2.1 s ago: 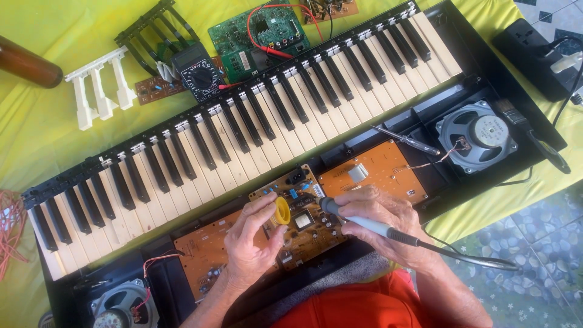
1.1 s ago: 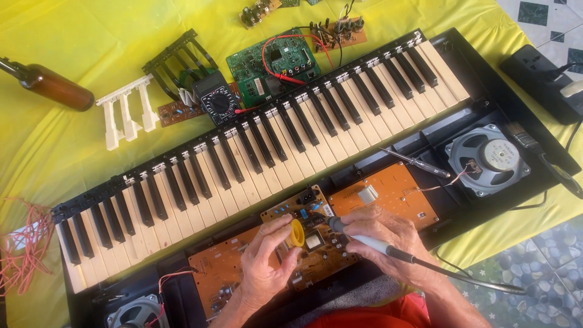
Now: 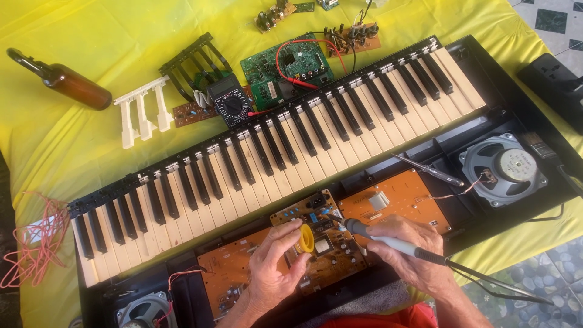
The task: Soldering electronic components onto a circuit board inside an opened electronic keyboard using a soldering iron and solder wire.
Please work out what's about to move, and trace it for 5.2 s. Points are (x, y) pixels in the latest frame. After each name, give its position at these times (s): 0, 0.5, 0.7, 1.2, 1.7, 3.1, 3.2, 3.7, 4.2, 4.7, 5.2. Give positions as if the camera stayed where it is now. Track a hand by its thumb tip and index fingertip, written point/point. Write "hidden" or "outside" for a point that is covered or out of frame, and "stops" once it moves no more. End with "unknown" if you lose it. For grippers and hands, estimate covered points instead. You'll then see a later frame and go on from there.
grey soldering iron: (387, 241) (391, 240) (391, 240) (398, 248) (396, 257) (404, 244) (401, 240) (397, 236) (383, 233) (406, 252) (410, 265)
yellow solder wire spool: (306, 239) (308, 239) (308, 239) (311, 244) (312, 246) (311, 244) (313, 244) (308, 240) (305, 235) (317, 260) (331, 265)
left hand: (310, 251)/(298, 233) (312, 252)/(300, 234) (311, 252)/(300, 234) (313, 254)/(303, 239) (315, 257)/(305, 242) (316, 258)/(302, 241) (317, 256)/(304, 241) (310, 252)/(302, 237) (307, 249)/(298, 234) (319, 270)/(309, 257) (331, 277)/(327, 261)
right hand: (373, 249)/(373, 235) (376, 246)/(376, 232) (379, 245)/(379, 231) (382, 251)/(383, 241) (380, 265)/(380, 251) (384, 241)/(387, 240) (382, 235)/(385, 237) (375, 231)/(377, 226) (364, 231)/(365, 226) (384, 248)/(389, 250) (387, 261)/(391, 260)

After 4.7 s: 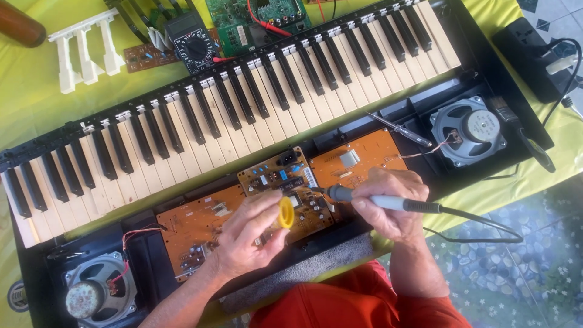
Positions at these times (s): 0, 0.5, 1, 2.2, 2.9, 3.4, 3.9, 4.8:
grey soldering iron: (375, 200) (378, 214) (371, 210) (368, 211) (371, 214) (372, 220) (371, 217) (379, 150)
yellow solder wire spool: (286, 213) (300, 219) (299, 216) (298, 212) (295, 215) (292, 215) (266, 198) (257, 189)
left hand: (288, 223)/(277, 209) (299, 231)/(296, 214) (297, 228)/(297, 214) (298, 224)/(299, 209) (295, 227)/(297, 209) (292, 226)/(293, 210) (271, 210)/(262, 193) (261, 196)/(251, 189)
right hand: (355, 197)/(359, 200) (356, 210)/(360, 210) (348, 207)/(349, 204) (344, 208)/(346, 208) (349, 213)/(347, 211) (346, 218)/(344, 212) (349, 220)/(346, 216) (366, 139)/(372, 140)

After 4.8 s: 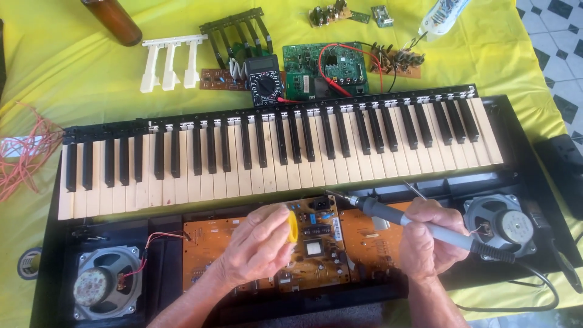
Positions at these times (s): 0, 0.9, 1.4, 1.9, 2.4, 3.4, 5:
grey soldering iron: (419, 225) (421, 223) (439, 238) (442, 242) (508, 249) outside (546, 233)
yellow solder wire spool: (291, 227) (293, 243) (293, 246) (290, 241) (289, 240) (286, 238) (267, 215)
left hand: (292, 234)/(288, 226) (289, 250)/(288, 245) (291, 256)/(286, 246) (288, 251)/(283, 237) (287, 249)/(282, 234) (284, 251)/(277, 232) (265, 229)/(256, 208)
right hand: (409, 211)/(414, 213) (423, 210)/(425, 210) (441, 217)/(440, 223) (455, 225)/(439, 228) (535, 264)/(519, 255) outside (543, 278)/(550, 251)

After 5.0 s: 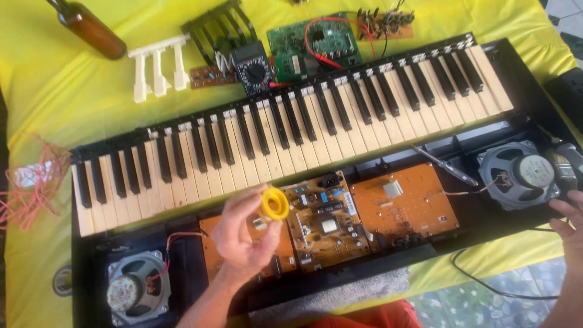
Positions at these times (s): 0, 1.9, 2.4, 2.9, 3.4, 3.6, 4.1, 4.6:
yellow solder wire spool: (274, 203) (255, 190) (255, 189) (236, 190) (207, 200) (208, 201) (195, 211) (72, 240)
left hand: (275, 217)/(262, 198) (259, 203)/(245, 180) (259, 202)/(245, 178) (239, 203)/(224, 181) (210, 214)/(190, 193) (210, 214)/(188, 194) (197, 224)/(173, 204) (76, 246)/(42, 242)

